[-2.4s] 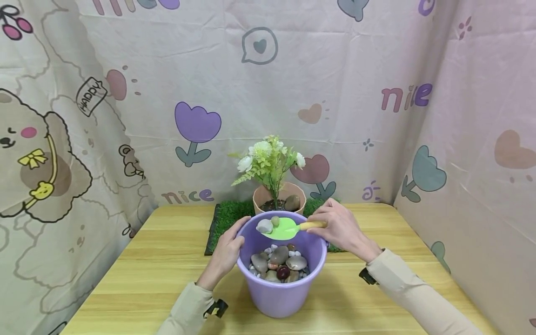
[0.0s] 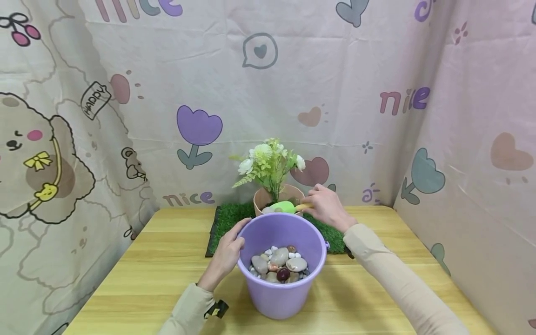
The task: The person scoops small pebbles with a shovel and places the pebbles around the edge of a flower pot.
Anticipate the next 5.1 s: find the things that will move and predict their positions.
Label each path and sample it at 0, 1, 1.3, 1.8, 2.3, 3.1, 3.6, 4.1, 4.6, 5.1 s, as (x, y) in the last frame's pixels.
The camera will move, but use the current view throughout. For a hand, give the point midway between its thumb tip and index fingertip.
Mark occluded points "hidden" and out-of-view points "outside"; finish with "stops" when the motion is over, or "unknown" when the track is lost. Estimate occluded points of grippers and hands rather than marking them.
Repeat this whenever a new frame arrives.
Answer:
green shovel with wooden handle: (292, 208) (296, 203) (294, 200) (296, 203) (299, 217) (291, 260) (293, 259) (287, 258) (288, 257) (289, 243)
pair of gray and small orange pebbles: (263, 265) (263, 265) (263, 265) (263, 265) (263, 265) (263, 265) (263, 265) (263, 265) (262, 263) (260, 254)
right hand: (296, 209) (300, 203) (300, 202) (302, 209) (307, 225) (296, 257) (296, 255) (291, 257) (290, 255) (290, 244)

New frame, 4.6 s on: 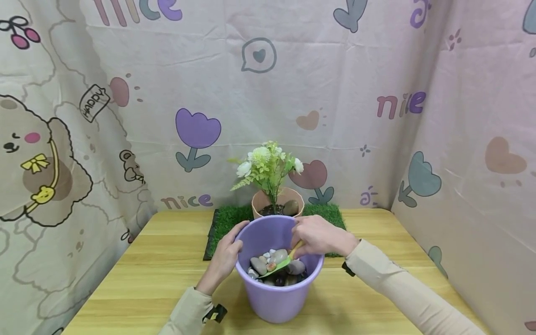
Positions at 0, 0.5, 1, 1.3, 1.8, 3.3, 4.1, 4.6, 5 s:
green shovel with wooden handle: (286, 260) (288, 246) (289, 247) (287, 249) (284, 248) (288, 230) (293, 230) (297, 217) (301, 208)
pair of gray and small orange pebbles: (260, 265) (259, 257) (259, 257) (260, 257) (261, 255) (259, 231) (266, 229) (270, 214) (277, 201)
right hand: (289, 258) (289, 246) (288, 248) (288, 249) (283, 246) (293, 230) (299, 229) (302, 219) (305, 211)

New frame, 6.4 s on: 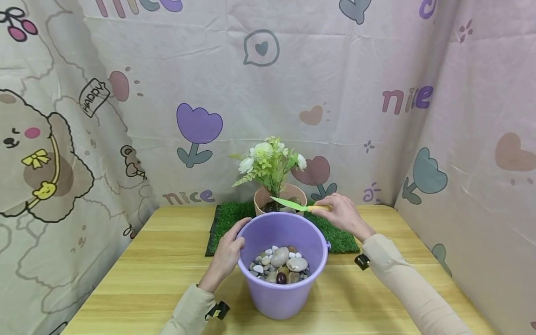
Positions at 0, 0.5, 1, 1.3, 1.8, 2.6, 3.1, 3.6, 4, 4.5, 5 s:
green shovel with wooden handle: (303, 207) (303, 210) (301, 214) (299, 219) (298, 231) (299, 242) (297, 251) (296, 252) (292, 253) (293, 248) (289, 243)
large oval gray pebble: (281, 256) (281, 256) (281, 256) (281, 256) (281, 256) (281, 256) (281, 256) (281, 256) (280, 255) (273, 249) (269, 245)
right hand: (309, 211) (307, 213) (304, 220) (304, 226) (303, 235) (303, 242) (304, 246) (299, 248) (293, 245) (298, 246) (291, 244)

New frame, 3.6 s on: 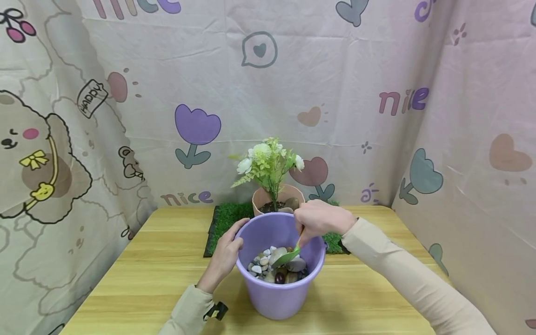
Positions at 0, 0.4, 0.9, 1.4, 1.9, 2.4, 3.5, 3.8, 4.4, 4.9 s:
green shovel with wooden handle: (294, 252) (291, 253) (292, 248) (287, 243) (286, 239) (287, 236) (287, 235) (287, 235) (291, 233) (301, 211)
large oval gray pebble: (279, 255) (278, 255) (271, 249) (268, 245) (262, 239) (261, 234) (260, 232) (260, 233) (265, 229) (274, 205)
right hand: (297, 248) (292, 245) (296, 246) (289, 244) (288, 241) (290, 236) (290, 236) (291, 237) (296, 234) (307, 213)

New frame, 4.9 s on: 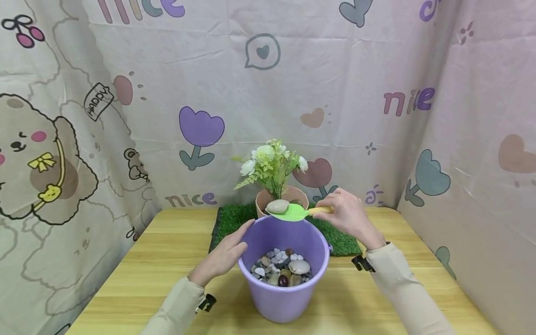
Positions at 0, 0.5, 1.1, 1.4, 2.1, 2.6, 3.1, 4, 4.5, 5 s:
green shovel with wooden handle: (304, 213) (304, 206) (301, 206) (299, 207) (303, 201) (301, 210) (301, 217) (308, 264) (304, 266) (299, 257)
flat round beige pebble: (299, 267) (299, 267) (299, 267) (299, 267) (299, 267) (299, 267) (299, 267) hidden hidden (292, 252)
right hand: (310, 215) (310, 209) (306, 207) (303, 207) (308, 201) (308, 213) (310, 224) (315, 258) (307, 258) (305, 256)

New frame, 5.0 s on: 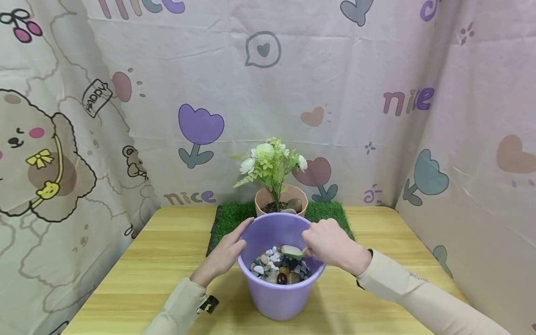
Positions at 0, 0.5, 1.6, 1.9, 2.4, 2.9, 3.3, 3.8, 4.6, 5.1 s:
green shovel with wooden handle: (298, 256) (297, 244) (296, 235) (294, 234) (298, 233) (299, 231) (302, 217) (302, 206) (289, 207) (293, 199)
flat round beige pebble: (291, 250) (283, 242) (271, 227) (269, 227) (276, 229) (277, 226) (280, 213) (282, 202) (266, 207) hidden
right hand: (305, 254) (304, 250) (300, 239) (301, 238) (305, 237) (306, 235) (309, 222) (307, 209) (294, 209) (293, 202)

